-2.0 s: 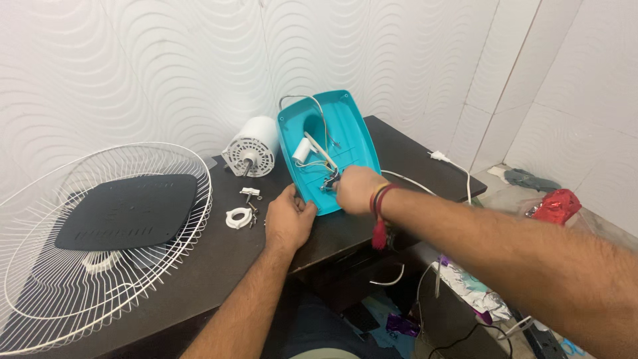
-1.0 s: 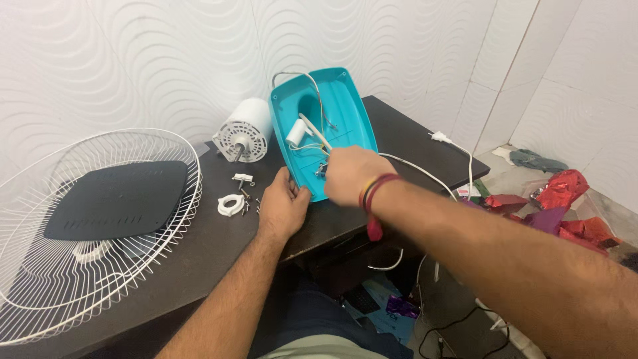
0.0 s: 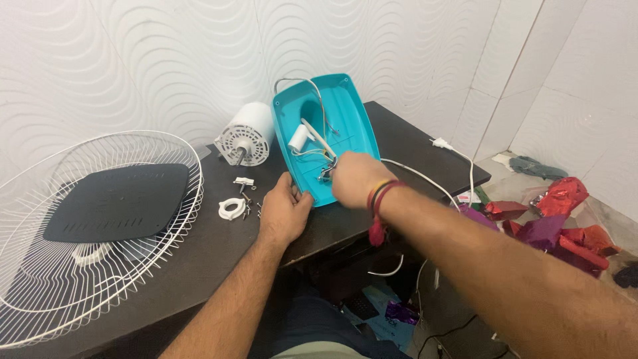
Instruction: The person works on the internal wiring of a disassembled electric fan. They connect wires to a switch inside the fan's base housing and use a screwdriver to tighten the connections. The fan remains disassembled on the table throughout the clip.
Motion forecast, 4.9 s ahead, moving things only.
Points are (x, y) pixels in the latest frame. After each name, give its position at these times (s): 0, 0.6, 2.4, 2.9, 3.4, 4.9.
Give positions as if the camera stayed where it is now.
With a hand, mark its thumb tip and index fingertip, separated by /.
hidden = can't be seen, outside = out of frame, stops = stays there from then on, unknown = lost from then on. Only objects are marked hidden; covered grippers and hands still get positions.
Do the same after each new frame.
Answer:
yellow-handled screwdriver: (346, 160) (362, 147) (286, 209) (266, 217) hidden (294, 191)
left hand: (308, 194)/(299, 190) (304, 188)/(281, 168) unknown
right hand: (335, 177)/(344, 180) (371, 159)/(368, 153) (277, 214)/(280, 209) (270, 221)/(262, 206) (281, 219)/(275, 212) (292, 197)/(292, 194)

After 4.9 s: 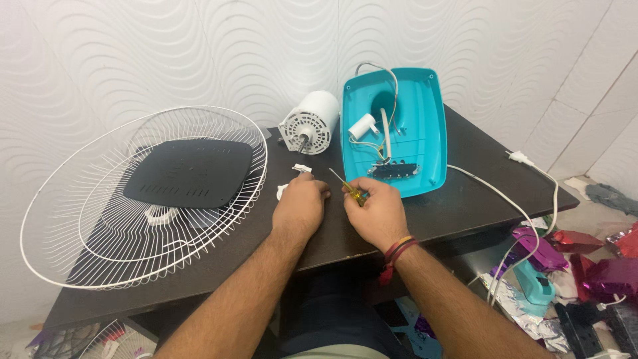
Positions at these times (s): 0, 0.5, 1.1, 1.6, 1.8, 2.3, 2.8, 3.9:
yellow-handled screwdriver: (350, 188) (342, 188) (290, 181) (266, 191) (262, 188) (260, 161) (269, 147) (276, 153)
white wire fan grille: (152, 197) (152, 197) (152, 197) (154, 199) (155, 194) (144, 178) (141, 169) (150, 179)
black base cover plate: (189, 173) (189, 173) (189, 173) (192, 177) (190, 174) (183, 157) (186, 148) (194, 158)
left hand: (325, 194)/(328, 192) (282, 177)/(283, 168) (132, 213)/(123, 204) (107, 256)/(68, 241) (85, 265)/(21, 254) (14, 261)/(8, 254) (146, 214)/(147, 209) (189, 189)/(165, 184)
right hand: (348, 194)/(347, 191) (329, 191)/(331, 196) (277, 192)/(277, 203) (237, 199)/(254, 208) (243, 202)/(247, 208) (242, 179)/(246, 183) (250, 164)/(256, 168) (256, 170)/(263, 173)

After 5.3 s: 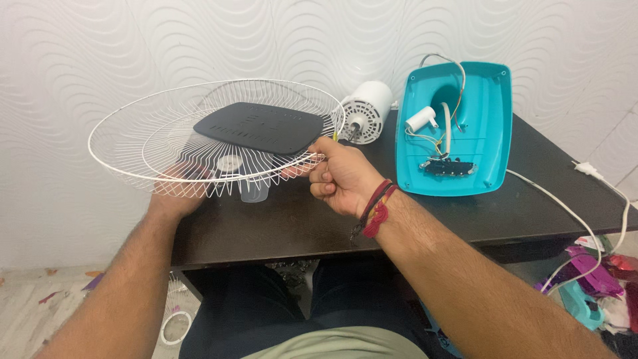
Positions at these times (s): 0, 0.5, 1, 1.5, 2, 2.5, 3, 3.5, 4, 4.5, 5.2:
left hand: (209, 173)/(201, 175) (231, 174)/(214, 176) (229, 175)/(216, 176) (237, 168)/(217, 169) (228, 171)/(213, 175) (240, 161)/(221, 178) (231, 166)/(211, 177) (224, 174)/(208, 173) (218, 191)/(210, 176) (228, 192)/(218, 185) (229, 186)/(227, 178)

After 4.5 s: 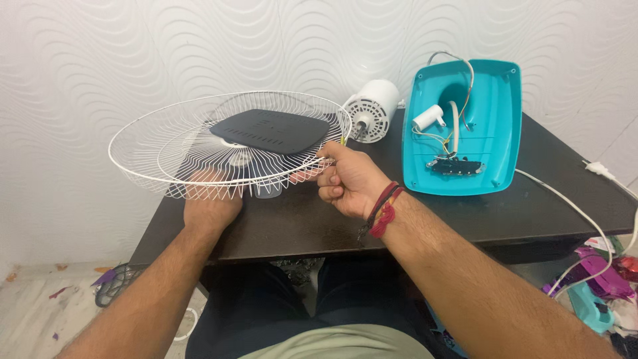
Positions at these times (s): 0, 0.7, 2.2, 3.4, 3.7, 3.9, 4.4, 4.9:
yellow-handled screwdriver: (342, 140) (341, 142) (336, 138) (339, 138) (338, 139) (338, 143) (332, 154) (338, 161)
white plastic ring nut: hidden (209, 176) (213, 175) (221, 176) (227, 184) stops
left hand: (237, 192)/(227, 185) (238, 186)/(236, 178) (180, 186)/(178, 180) (209, 188)/(208, 178) (222, 193)/(215, 183) (222, 195)/(210, 174) (126, 197)/(118, 192) (261, 169)/(261, 165)
right hand: (320, 153)/(330, 158) (317, 156)/(328, 160) (313, 150)/(324, 156) (315, 152)/(328, 156) (316, 153)/(327, 158) (316, 157)/(326, 161) (311, 168)/(325, 173) (318, 168)/(324, 176)

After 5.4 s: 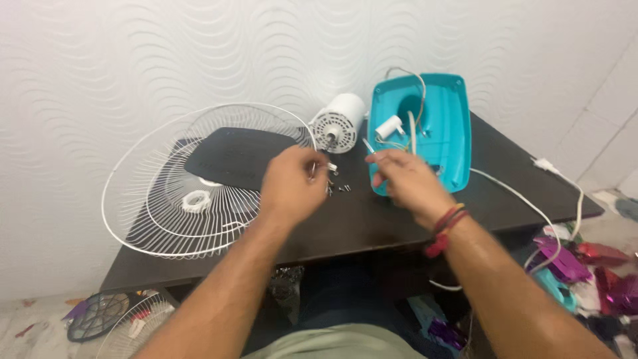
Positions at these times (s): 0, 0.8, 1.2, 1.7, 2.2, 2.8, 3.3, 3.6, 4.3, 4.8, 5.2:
yellow-handled screwdriver: (372, 152) (475, 156) (472, 158) (418, 194) (405, 201) (403, 199) (464, 172) (462, 169) (463, 175) (459, 175) (453, 173)
teal fan base housing: (420, 133) (420, 133) (420, 133) (420, 133) (420, 133) (420, 133) (420, 133) (417, 133) (403, 134) stops
left hand: (323, 171)/(323, 167) (367, 178)/(380, 179) (369, 180)/(372, 169) (385, 190)/(389, 181) (384, 197)/(393, 169) (387, 196)/(398, 179) (396, 208)/(406, 191) (419, 197)/(436, 168) (423, 177)/(428, 163) stops
right hand: (375, 160)/(366, 165) (474, 168)/(482, 164) (475, 168)/(480, 155) (393, 205)/(400, 199) (391, 202)/(392, 190) (394, 200)/(395, 195) (448, 166)/(448, 164) (449, 167)/(451, 167) (444, 175)/(445, 171) stops

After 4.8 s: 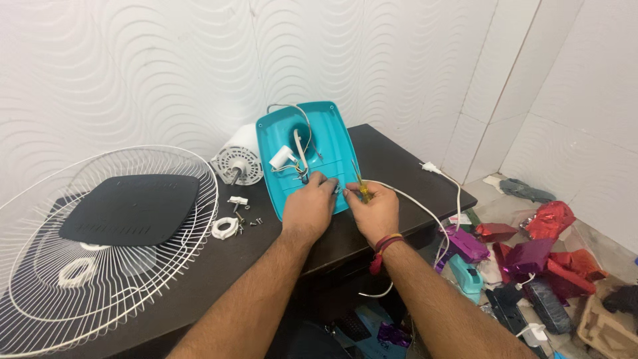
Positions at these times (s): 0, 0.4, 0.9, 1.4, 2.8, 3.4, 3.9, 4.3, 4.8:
yellow-handled screwdriver: (362, 186) (356, 186) (351, 186) (355, 184) (348, 187) (345, 184) (344, 179) (341, 180) (339, 175)
right hand: (346, 191)/(349, 187) (346, 188)/(350, 184) (345, 186)/(347, 183) (345, 185)/(347, 183) (341, 189)/(341, 186) (340, 187)/(342, 183) (337, 188)/(340, 184) (334, 187)/(338, 185) (333, 184)/(340, 186)

